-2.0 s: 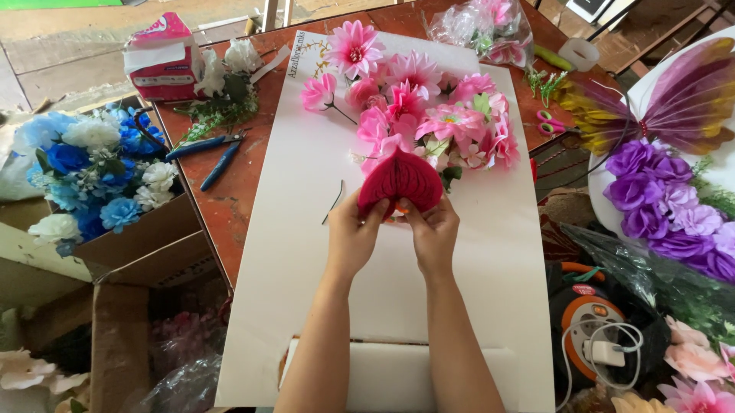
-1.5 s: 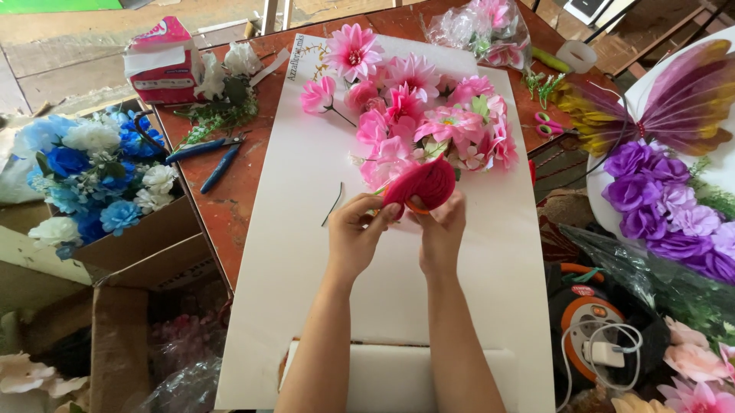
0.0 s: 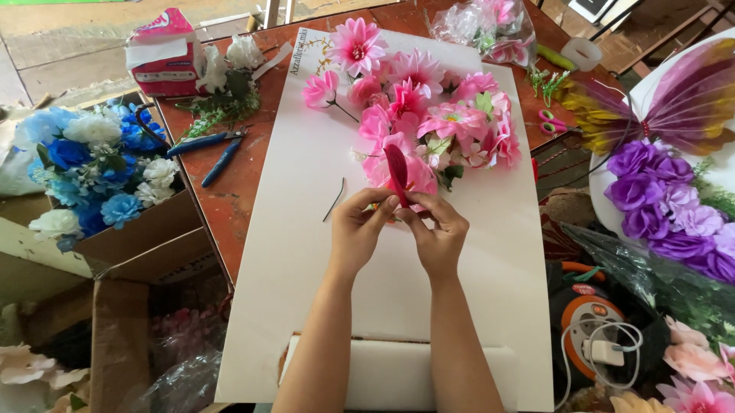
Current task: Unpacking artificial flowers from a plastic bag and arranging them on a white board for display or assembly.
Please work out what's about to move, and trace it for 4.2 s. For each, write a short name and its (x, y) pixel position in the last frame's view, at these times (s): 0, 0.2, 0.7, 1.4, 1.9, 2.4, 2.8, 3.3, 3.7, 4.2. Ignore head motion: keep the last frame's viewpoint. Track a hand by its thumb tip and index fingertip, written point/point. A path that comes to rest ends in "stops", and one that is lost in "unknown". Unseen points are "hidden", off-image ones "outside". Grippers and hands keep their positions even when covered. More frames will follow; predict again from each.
red anthurium flower with orange spadix: (397, 173) (397, 173) (393, 174) (387, 188) (375, 179) stops
left hand: (399, 199)/(400, 196) (396, 198)/(398, 196) (395, 196)/(396, 194) (384, 204)/(382, 204) (391, 196)/(387, 192) stops
right hand: (394, 210)/(407, 195) (394, 210)/(406, 195) (394, 209)/(404, 196) (415, 197)/(408, 194) (399, 204)/(403, 194) (405, 204)/(405, 201) (401, 204)/(404, 202) stops

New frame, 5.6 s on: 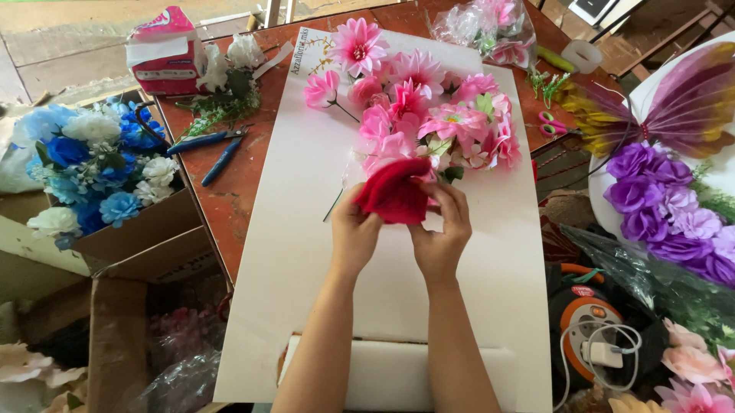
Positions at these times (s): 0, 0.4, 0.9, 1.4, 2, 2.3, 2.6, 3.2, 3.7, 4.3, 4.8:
red anthurium flower with orange spadix: (400, 192) (409, 194) (426, 189) (453, 183) (430, 190) (445, 195) (473, 181) (461, 181) (451, 183) (453, 182) (421, 184)
dark red heart-shaped anthurium petal: hidden hidden (387, 198) (411, 190) (390, 175) (363, 172) (324, 165) (300, 190) (247, 155) (262, 138) (338, 159)
left hand: (382, 203)/(386, 191) (391, 203)/(387, 211) (380, 201)/(378, 203) (376, 199)/(399, 184) (398, 198)/(400, 208) (366, 196)/(365, 204) (333, 189)/(319, 189) (340, 184)/(288, 158) (317, 188)/(289, 171) (292, 192)/(265, 162) (413, 212)/(404, 201)
right hand: (405, 198)/(422, 188) (411, 201)/(420, 188) (422, 197)/(427, 195) (436, 197)/(440, 196) (417, 198)/(424, 201) (433, 199)/(440, 199) (454, 189)/(462, 188) (447, 196)/(455, 193) (440, 197)/(447, 200) (443, 196)/(447, 201) (419, 195)/(425, 192)

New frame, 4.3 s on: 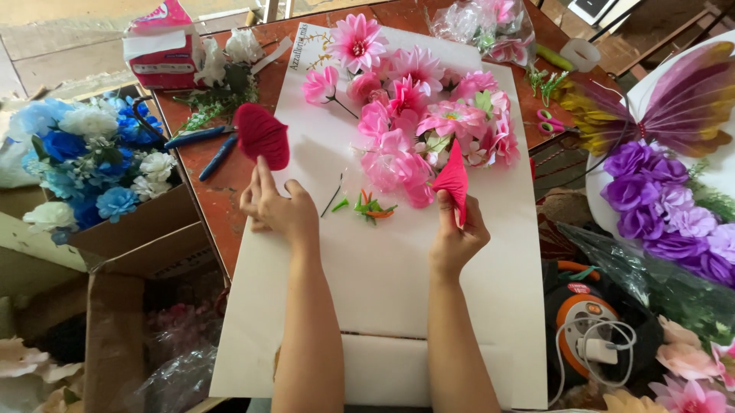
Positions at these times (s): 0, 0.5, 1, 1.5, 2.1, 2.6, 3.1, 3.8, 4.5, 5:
red anthurium flower with orange spadix: (452, 181) (421, 183) (396, 188) (424, 186) (416, 185) (422, 216) (424, 214) (422, 220) (425, 211) (420, 215)
dark red heart-shaped anthurium petal: (262, 135) (337, 158) stops
left hand: (291, 190)/(265, 160) (413, 211)/(403, 200) (401, 198)/(392, 201) (400, 198)/(407, 205) (402, 198)/(410, 203) (405, 202)/(417, 204) (413, 206)/(419, 212) (403, 201)/(405, 209) (406, 202)/(399, 192) (402, 201)/(401, 205)
right hand: (443, 195)/(446, 200) (418, 194)/(425, 190) (393, 204)/(408, 181) (452, 203)/(431, 200) (444, 201)/(437, 202) (427, 204)/(424, 202) (424, 208)/(431, 206) (418, 205)/(426, 204) (451, 193)/(456, 200) (419, 199)/(454, 176)

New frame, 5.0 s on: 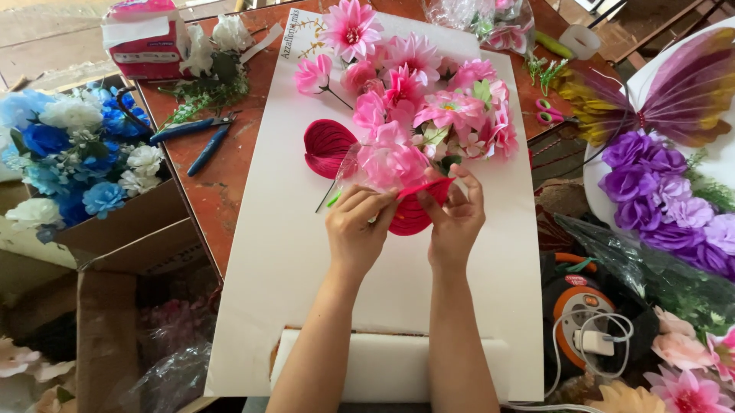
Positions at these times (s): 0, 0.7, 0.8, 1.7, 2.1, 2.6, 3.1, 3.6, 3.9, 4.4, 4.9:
red anthurium flower with orange spadix: (416, 206) (418, 199) (417, 200) (425, 191) (441, 192) (431, 191) (427, 190) (420, 180) (432, 194) (424, 170) (432, 178)
left hand: (398, 193)/(397, 197) (396, 191)/(389, 201) (397, 194)/(387, 206) (372, 184)/(382, 185) (413, 206)/(416, 198) (399, 196)/(403, 198) (392, 195)/(397, 194) (387, 194)/(391, 192) (391, 194)/(397, 190) (398, 194)/(407, 199) (399, 203)/(403, 201)
right hand: (415, 191)/(451, 166) (415, 199)/(428, 195) (413, 200)/(430, 201) (449, 186)/(454, 194) (450, 192)/(449, 192) (443, 186)/(449, 195) (443, 185)/(439, 185) (447, 184)/(462, 187) (415, 199)/(427, 191) (427, 193)/(440, 182) (422, 204)/(449, 183)

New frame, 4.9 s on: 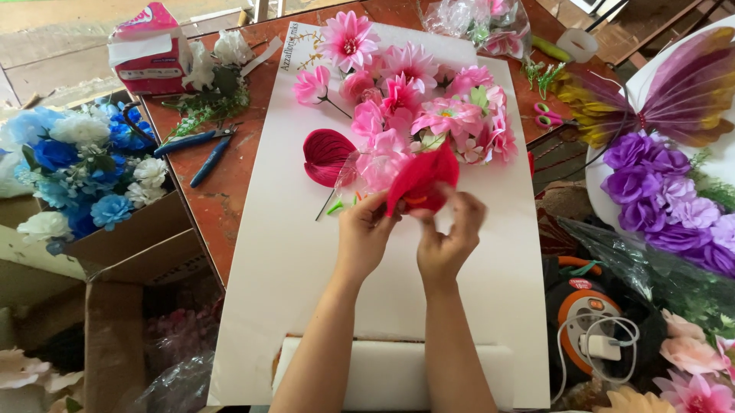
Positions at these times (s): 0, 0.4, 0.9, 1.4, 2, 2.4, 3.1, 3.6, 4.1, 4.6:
red anthurium flower with orange spadix: (423, 181) (413, 184) (428, 192) (477, 194) (475, 201) stops
clear plastic bag of green and orange flower parts: (364, 185) (364, 185) (364, 185) (364, 185) (366, 189) (384, 207) (396, 208) (395, 212) (396, 215) (412, 217)
left hand: (397, 207)/(400, 205) (400, 207)/(401, 209) (412, 219)/(406, 219) (349, 202)/(348, 188) (358, 195)/(358, 190) (366, 198)/(369, 194) (392, 210)/(397, 176) (382, 222)/(404, 188) (381, 225)/(403, 189) (398, 223)/(425, 224)
right hand: (418, 207)/(445, 187) (453, 192)/(448, 191) (442, 198)/(457, 206) (503, 203)/(506, 201) (494, 191)/(503, 183) (405, 202)/(407, 193) (426, 191)/(457, 166) (426, 192)/(428, 188) (429, 192)/(428, 190) (452, 196)/(445, 199)

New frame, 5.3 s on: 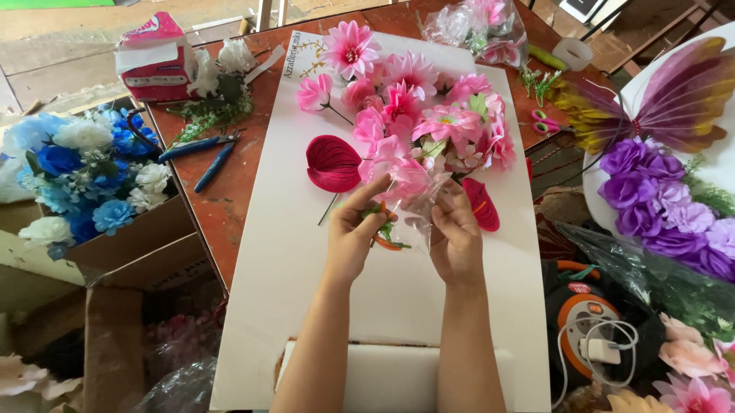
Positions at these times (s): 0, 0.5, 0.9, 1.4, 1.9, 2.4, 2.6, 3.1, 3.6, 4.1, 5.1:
clear plastic bag of green and orange flower parts: (405, 217) (393, 208) (388, 201) (397, 212) (399, 221) (395, 219) (395, 216) (398, 204) (405, 198) (402, 201) (398, 198)
left hand: (381, 217)/(386, 178) (367, 212)/(364, 171) (353, 209)/(348, 163) (368, 214)/(368, 168) (371, 214)/(376, 167) (365, 210)/(368, 166) (364, 214)/(366, 168) (366, 203)/(367, 171) (367, 194)/(354, 178) stops
right hand: (438, 207)/(441, 178) (439, 201)/(444, 181) (460, 195)/(461, 181) (455, 201)/(433, 190) (436, 224)/(429, 211) (436, 213)/(424, 203) (427, 219)/(421, 203) (424, 213)/(422, 205) (399, 235)/(407, 187) (417, 208)/(403, 189) (412, 197)/(402, 188)

